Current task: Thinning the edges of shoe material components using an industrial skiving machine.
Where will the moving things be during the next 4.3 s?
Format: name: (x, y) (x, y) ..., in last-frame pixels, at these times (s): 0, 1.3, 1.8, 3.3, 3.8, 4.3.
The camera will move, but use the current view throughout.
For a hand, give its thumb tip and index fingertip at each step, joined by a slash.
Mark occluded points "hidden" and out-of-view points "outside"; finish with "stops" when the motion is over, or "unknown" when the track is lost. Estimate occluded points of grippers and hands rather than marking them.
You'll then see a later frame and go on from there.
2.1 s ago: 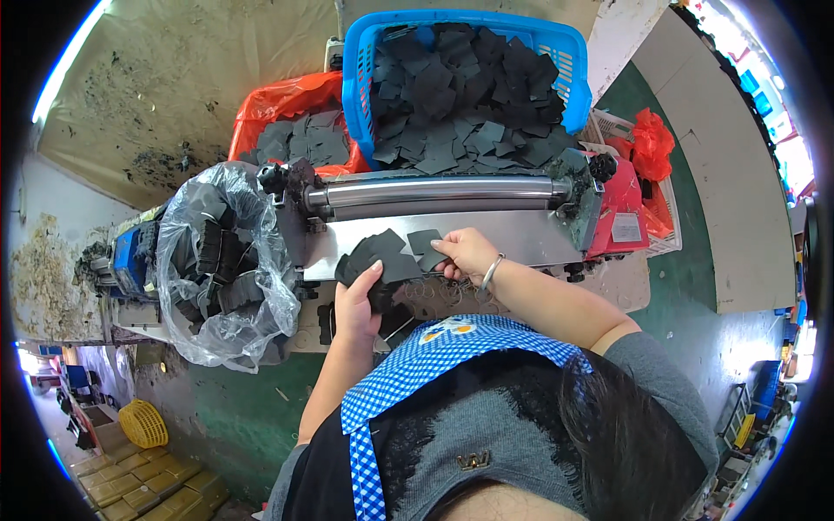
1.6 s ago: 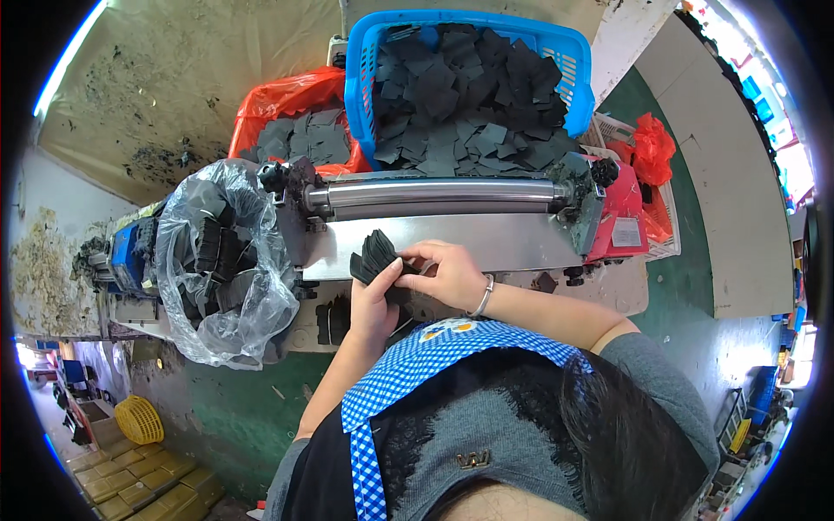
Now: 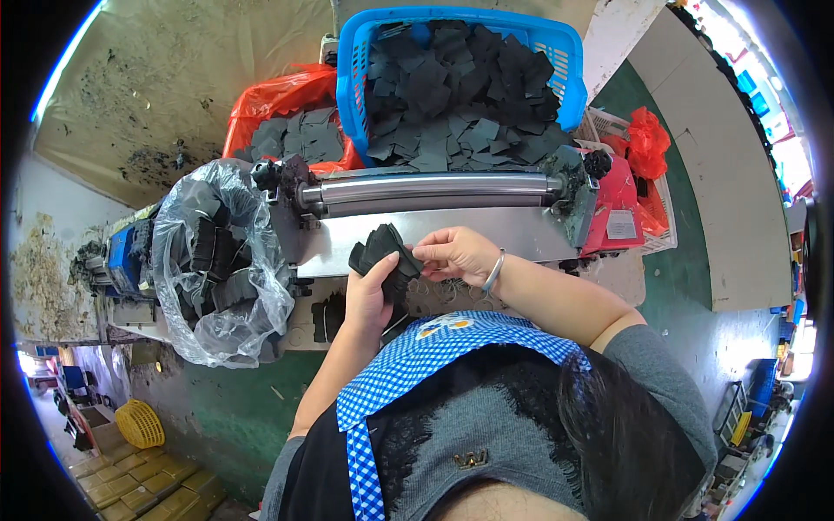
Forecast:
right hand: (417, 252)/(418, 252) (448, 217)/(446, 230) (440, 221)/(442, 226) (433, 239)/(437, 246) (421, 252)/(423, 254) (429, 245)/(431, 248)

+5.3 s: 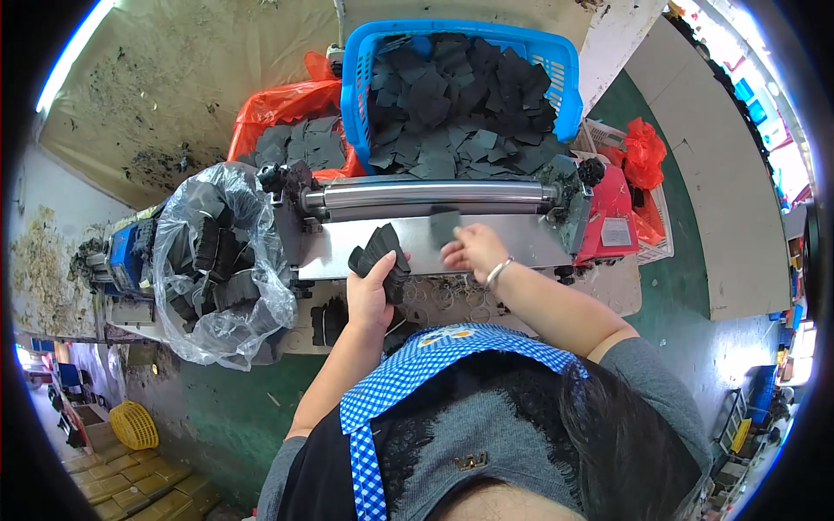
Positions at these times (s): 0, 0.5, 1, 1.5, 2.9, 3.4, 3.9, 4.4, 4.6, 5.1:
left hand: (395, 254)/(396, 248) (392, 252)/(393, 246) (403, 264)/(400, 254) (388, 264)/(383, 252) (390, 268)/(380, 253) (385, 265)/(380, 253) (390, 265)/(388, 255) (399, 272)/(395, 258) (380, 268)/(378, 257) (386, 263)/(382, 256)
right hand: (448, 225)/(449, 233) (442, 229)/(444, 235) (416, 273)/(414, 254) (459, 215)/(457, 230) (435, 241)/(430, 248) (448, 222)/(444, 233) (414, 265)/(414, 263) (410, 279)/(422, 271) (431, 240)/(430, 248) (440, 227)/(438, 233)

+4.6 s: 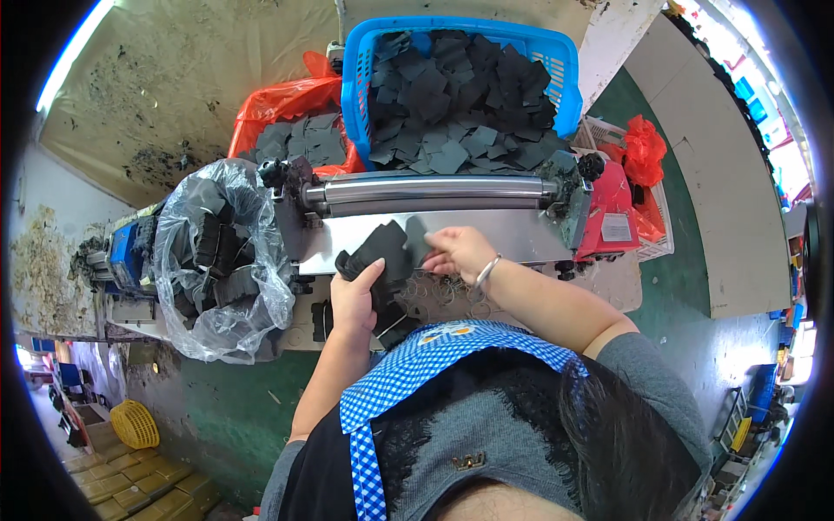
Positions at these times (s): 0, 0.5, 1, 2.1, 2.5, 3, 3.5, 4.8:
left hand: (382, 262)/(379, 251) (387, 257)/(383, 250) (408, 259)/(400, 251) (393, 256)/(386, 246) (401, 255)/(394, 243) (390, 256)/(388, 243) (389, 252)/(379, 243) (402, 258)/(399, 249)
right hand: (432, 234)/(431, 243) (441, 222)/(439, 228) (409, 272)/(414, 252) (437, 222)/(439, 233) (414, 259)/(422, 255) (433, 230)/(435, 241) (433, 247)/(434, 256) (416, 259)/(417, 263)

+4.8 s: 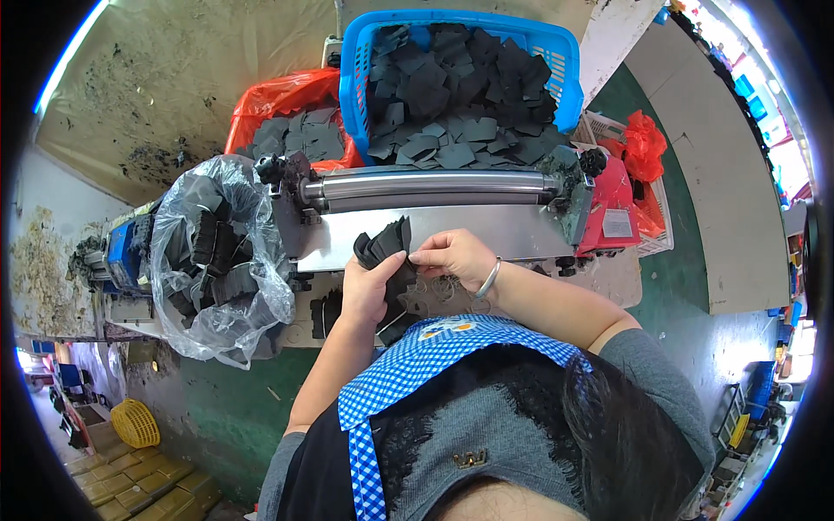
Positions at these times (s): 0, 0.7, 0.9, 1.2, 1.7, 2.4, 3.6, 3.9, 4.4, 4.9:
single black shoe piece: hidden (433, 236) (467, 200) hidden hidden hidden hidden hidden hidden hidden
left hand: (402, 255)/(399, 246) (398, 253)/(392, 241) (400, 247)/(391, 235) (403, 254)/(396, 246) (406, 251)/(397, 241) (406, 248)/(394, 240) (404, 258)/(398, 245) (395, 256)/(390, 247) (373, 249)/(370, 243) (381, 237)/(376, 238)
right hand: (416, 256)/(417, 260) (442, 231)/(444, 244) (449, 216)/(447, 224) (410, 265)/(413, 251) (434, 238)/(428, 241) (436, 233)/(436, 237) (419, 261)/(414, 239) (414, 269)/(406, 245) (454, 211)/(446, 222) (444, 212)/(441, 224)

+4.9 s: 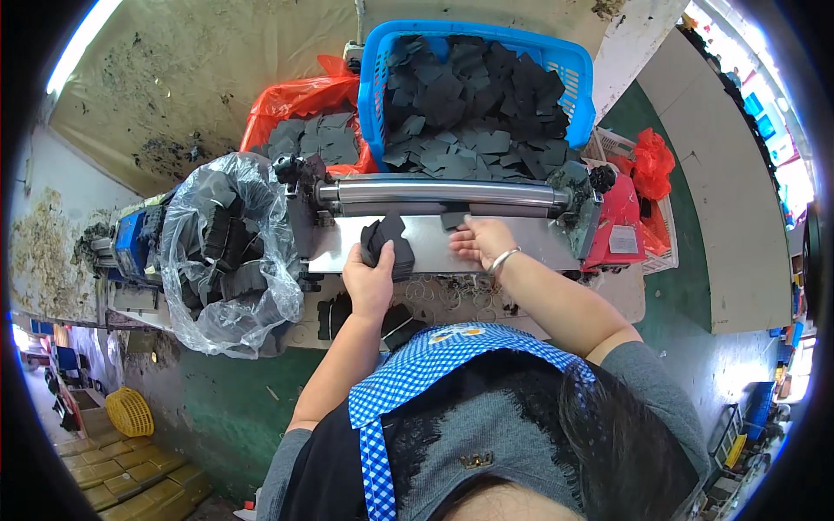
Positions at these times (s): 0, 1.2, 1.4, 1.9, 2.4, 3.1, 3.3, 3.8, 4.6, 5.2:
fanned stack of black shoe pieces: (387, 246) (411, 243) (400, 243) (407, 246) (402, 246) (401, 248) (404, 247) (390, 246) (392, 252) (417, 244)
left hand: (393, 243)/(388, 243) (420, 246)/(420, 246) (408, 244)/(405, 241) (414, 245)/(410, 240) (419, 247)/(416, 244) (420, 246)/(415, 244) (418, 245)/(415, 245) (401, 237)/(399, 237) (396, 240)/(402, 241) (397, 247)/(408, 247)
right hand: (456, 221)/(452, 233) (429, 252)/(428, 256) (463, 220)/(458, 233) (442, 235)/(441, 243) (429, 252)/(429, 257) (437, 245)/(437, 252) (448, 231)/(448, 240) (469, 216)/(468, 227) (467, 218)/(465, 230) (438, 244)/(434, 257)

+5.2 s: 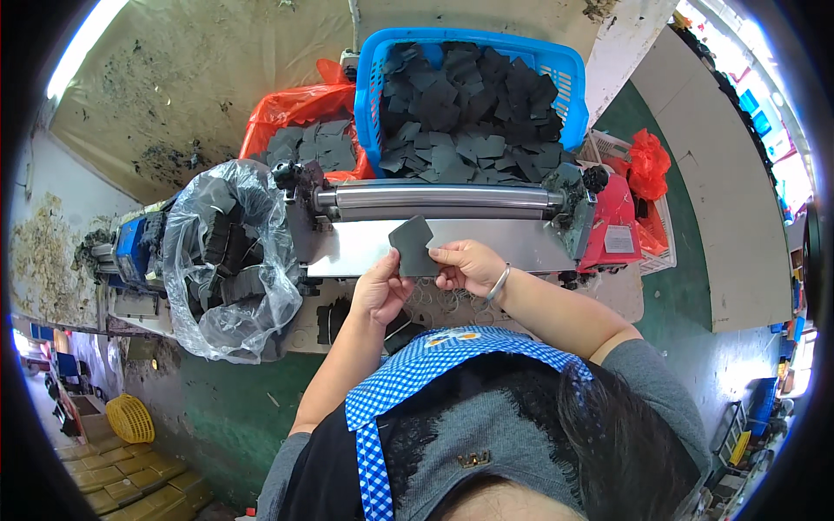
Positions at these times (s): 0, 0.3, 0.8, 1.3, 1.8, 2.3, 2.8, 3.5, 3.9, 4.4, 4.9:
thick bundle of black shoe pieces: (403, 332) (403, 332) (403, 332) (403, 332) (396, 326) (398, 324) (374, 315) (432, 300) (449, 300) (459, 273) (454, 254)
small stack of black shoe pieces: hidden hidden hidden hidden hidden hidden hidden (397, 337) (404, 344) (410, 327) (431, 322)
left hand: (393, 251)/(404, 251) (397, 251)/(401, 256) (397, 249)/(399, 261) (398, 252)/(399, 264) (389, 318)/(376, 312) (391, 320)/(384, 312) (388, 318)/(356, 304) (394, 343)/(379, 320) (381, 359)/(387, 325) (395, 324)/(403, 312) (435, 288)/(435, 271)
right hand: (434, 247)/(430, 260) (444, 245)/(443, 260) (458, 233)/(457, 244) (457, 230)/(452, 243) (479, 213)/(474, 223) (429, 309)/(420, 282) (397, 329)/(379, 288) (446, 303)/(423, 279) (464, 290)/(432, 281) (476, 273)/(459, 253) (455, 276)/(464, 241)

